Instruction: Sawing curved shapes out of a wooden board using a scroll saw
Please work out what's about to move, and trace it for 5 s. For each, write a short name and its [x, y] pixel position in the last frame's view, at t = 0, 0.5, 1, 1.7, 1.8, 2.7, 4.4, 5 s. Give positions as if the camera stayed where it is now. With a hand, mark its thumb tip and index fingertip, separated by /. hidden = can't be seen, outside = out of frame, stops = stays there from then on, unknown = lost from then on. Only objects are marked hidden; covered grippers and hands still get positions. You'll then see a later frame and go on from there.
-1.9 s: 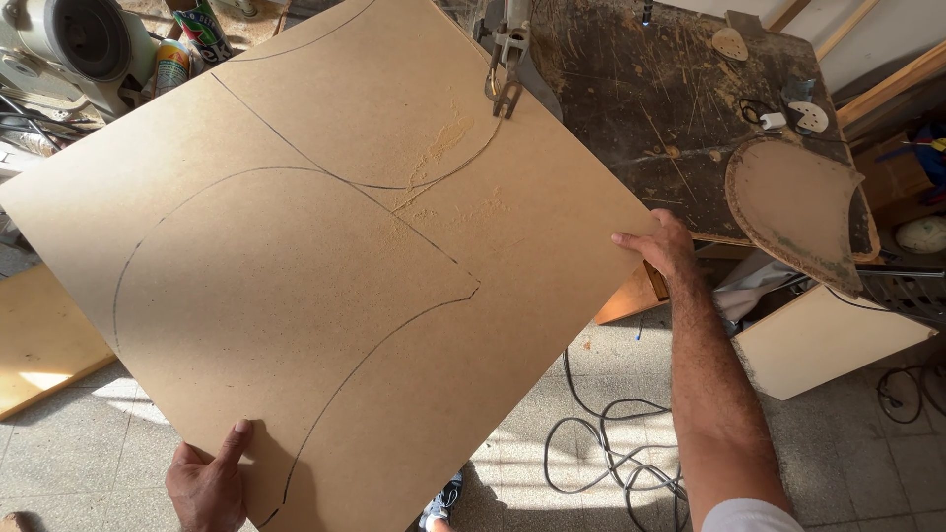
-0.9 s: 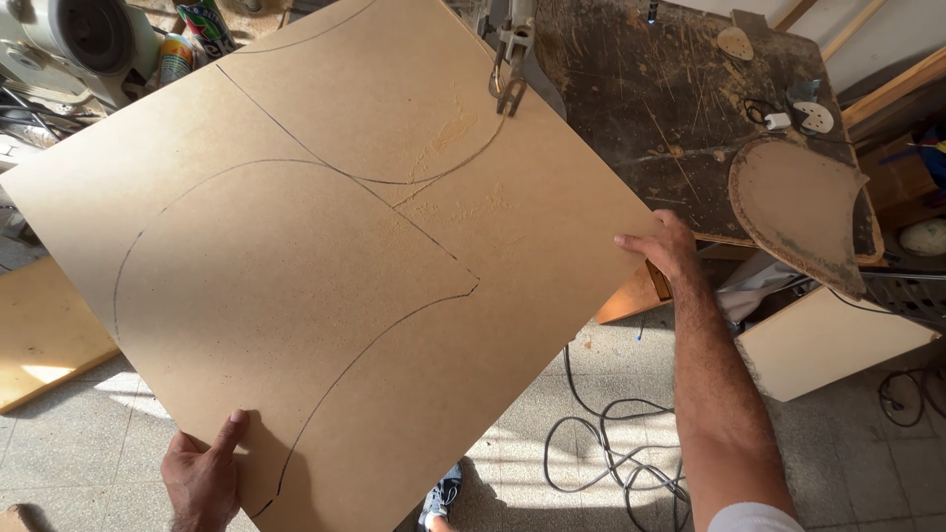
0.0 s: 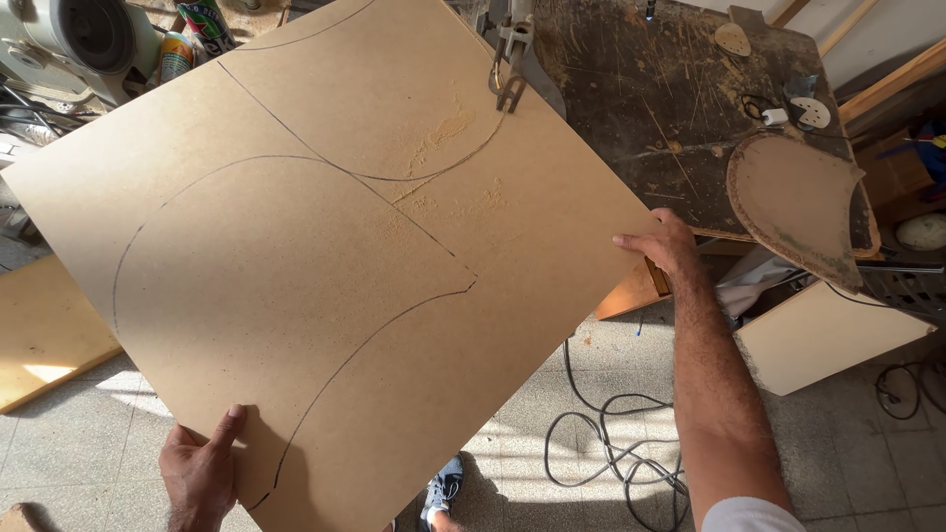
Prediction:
MDF board with drawn curves: [337, 239] [337, 239] [335, 235] [348, 236] [342, 253] [348, 233] [358, 254] [355, 260]
left hand: [236, 406]/[219, 425] [234, 406]/[216, 426] [233, 402]/[208, 438] [248, 409]/[230, 435] [253, 418]/[240, 440] [241, 416]/[222, 469] [300, 455]/[289, 506] [299, 459]/[286, 510]
right hand: [616, 239]/[656, 215] [615, 240]/[655, 215] [614, 239]/[653, 214] [617, 240]/[645, 225] [601, 221]/[633, 213] [576, 178]/[615, 179] [585, 170]/[608, 171] [586, 175]/[606, 172]

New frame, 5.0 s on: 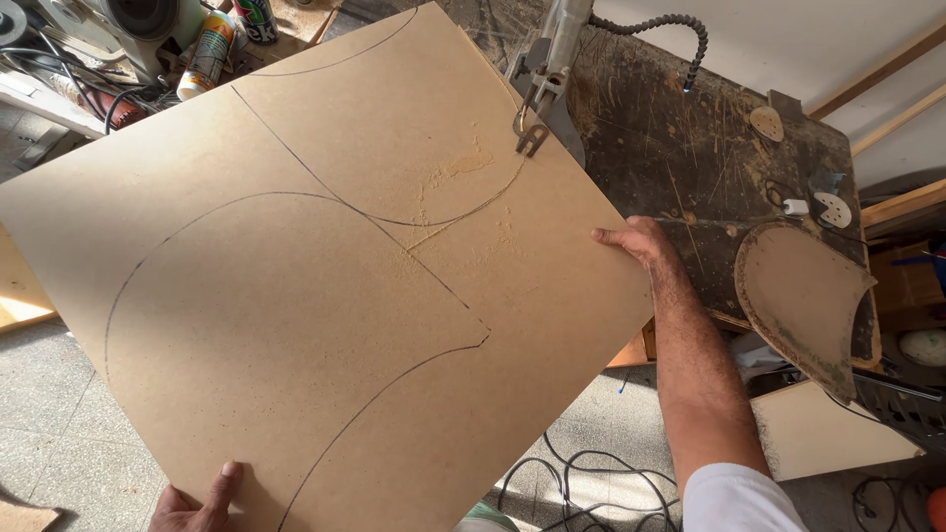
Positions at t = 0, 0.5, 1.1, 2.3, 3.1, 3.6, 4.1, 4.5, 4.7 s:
MDF board with drawn curves: [340, 270] [340, 270] [339, 273] [341, 270] [352, 277] [359, 288] [342, 286] [326, 268] [323, 265]
left hand: [235, 464]/[208, 514] [232, 461]/[218, 474] [228, 458]/[198, 511] [233, 461]/[206, 506] [247, 467]/[232, 492] [252, 486]/[234, 521] [203, 475]/[158, 526] [168, 438]/[121, 482] [165, 438]/[115, 485]
right hand: [590, 230]/[612, 231] [590, 233]/[614, 231] [589, 235]/[605, 238] [591, 234]/[629, 228] [593, 228]/[623, 220] [598, 239]/[632, 226] [593, 263]/[628, 254] [580, 275]/[616, 269] [580, 274]/[621, 264]

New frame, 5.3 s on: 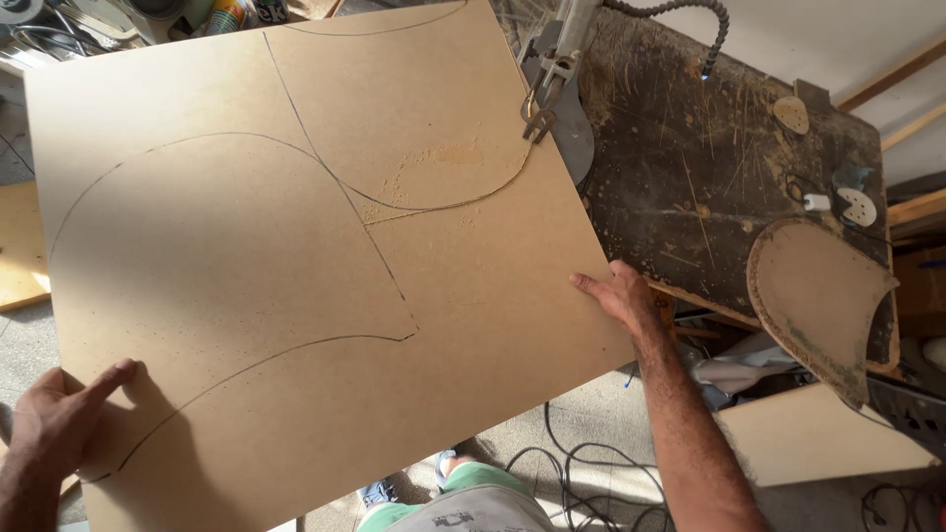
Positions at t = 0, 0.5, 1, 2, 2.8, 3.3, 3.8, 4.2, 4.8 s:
MDF board with drawn curves: [313, 233] [301, 206] [301, 198] [280, 226] [276, 265] [280, 325] [300, 385] [336, 398] [449, 360]
left hand: [133, 364]/[96, 405] [98, 287]/[57, 334] [93, 281]/[49, 327] [61, 297]/[19, 318] [56, 337]/[44, 333] [45, 400]/[33, 394] [50, 452]/outside [81, 450]/[37, 491] [235, 335]/[196, 352]
right hand: [574, 274]/[621, 264] [552, 283]/[595, 288] [546, 287]/[596, 290] [527, 341]/[579, 344] [520, 393]/[551, 409] [525, 445]/[562, 446] [559, 515]/outside outside outside

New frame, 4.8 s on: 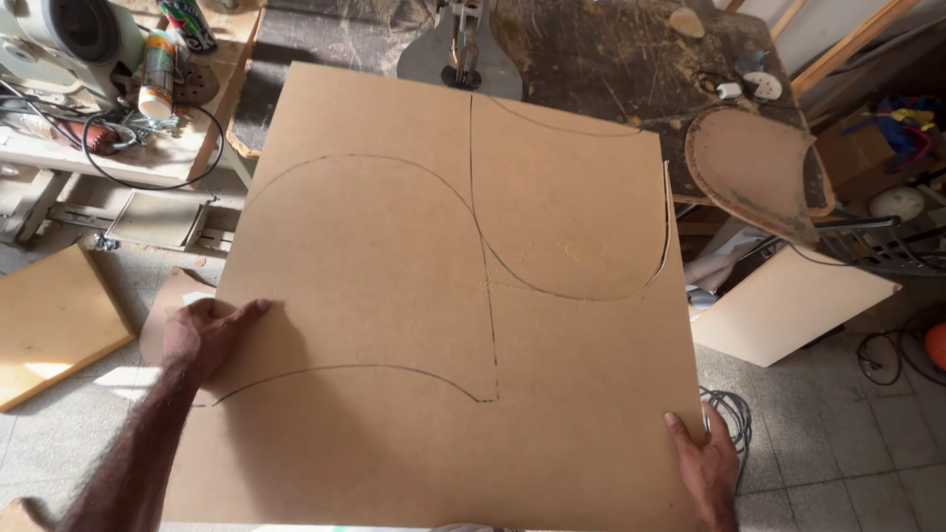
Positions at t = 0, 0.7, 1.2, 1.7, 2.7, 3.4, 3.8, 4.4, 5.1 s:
MDF board with drawn curves: [455, 278] [455, 261] [455, 255] [454, 254] [458, 250] [462, 249] [465, 247] [478, 243] [486, 243]
left hand: [263, 304]/[232, 332] [263, 289]/[229, 321] [265, 284]/[235, 314] [267, 283]/[237, 313] [278, 284]/[250, 314] [272, 394]/[231, 423] [273, 388]/[234, 424] [305, 398]/[273, 433] [315, 404]/[286, 438]
right hand: [671, 414]/[699, 406] [666, 400]/[696, 384] [663, 390]/[694, 374] [661, 387]/[692, 372] [665, 374]/[694, 358] [670, 367]/[698, 351] [671, 365]/[697, 348] [685, 348]/[710, 330] [693, 343]/[718, 323]

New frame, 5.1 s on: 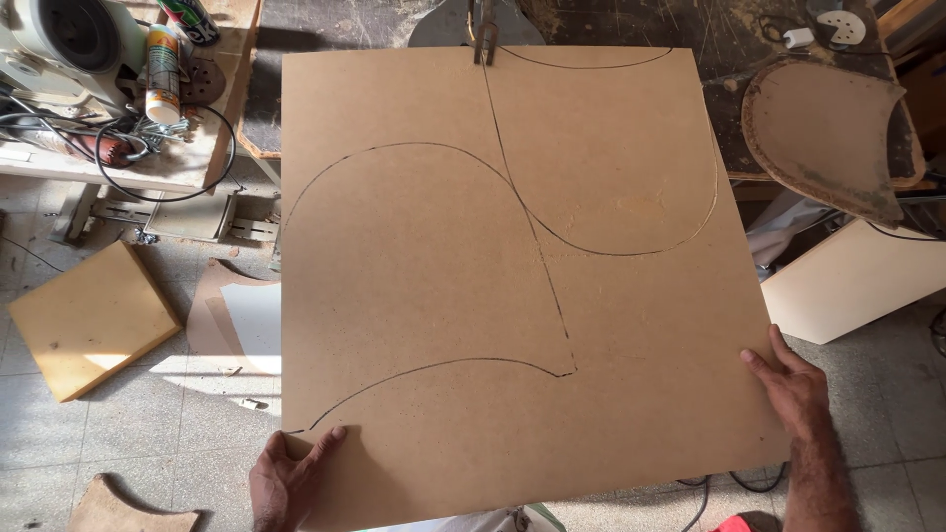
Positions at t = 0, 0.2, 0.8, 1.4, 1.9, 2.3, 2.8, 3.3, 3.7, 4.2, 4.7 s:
MDF board with drawn curves: [510, 251] [514, 249] [511, 247] [509, 244] [506, 240] [504, 235] [502, 231] [503, 225] [502, 220] [505, 215] [508, 209]
left hand: [339, 429]/[312, 462] [346, 428]/[320, 460] [348, 422]/[320, 458] [352, 418]/[325, 451] [353, 415]/[328, 448] [351, 409]/[323, 443] [351, 403]/[323, 436] [349, 398]/[324, 430] [349, 393]/[323, 426] [355, 389]/[330, 423] [363, 385]/[337, 419]
right hand: [742, 356]/[772, 332] [746, 350]/[776, 327] [742, 347]/[771, 324] [741, 340]/[770, 317] [740, 334]/[768, 311] [737, 331]/[766, 308] [735, 326]/[763, 303] [735, 321]/[763, 298] [734, 317]/[761, 296] [735, 307]/[762, 286] [738, 299]/[763, 277]

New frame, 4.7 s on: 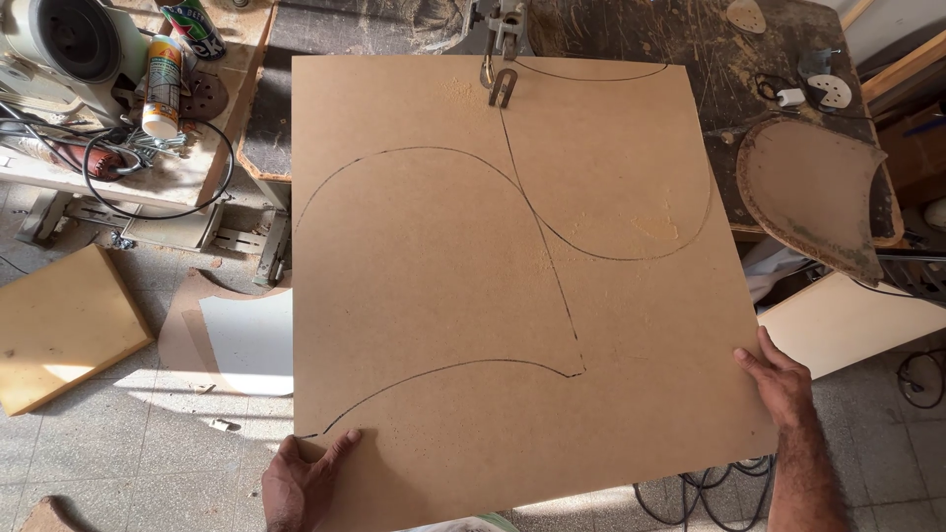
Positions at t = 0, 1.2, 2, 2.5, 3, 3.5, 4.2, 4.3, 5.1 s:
MDF board with drawn curves: [514, 253] [512, 240] [499, 229] [494, 223] [488, 216] [486, 211] [480, 203] [480, 201] [493, 204]
left hand: [357, 431]/[326, 465] [351, 415]/[325, 450] [334, 396]/[305, 429] [326, 386]/[299, 417] [318, 372]/[289, 402] [314, 363]/[285, 393] [303, 346]/[274, 372] [301, 343]/[272, 370] [311, 342]/[284, 368]
right hand: [736, 355]/[759, 334] [731, 340]/[756, 319] [721, 338]/[745, 320] [715, 338]/[740, 318] [709, 336]/[735, 318] [706, 332]/[732, 316] [698, 330]/[725, 315] [697, 329]/[725, 313] [703, 309]/[727, 294]

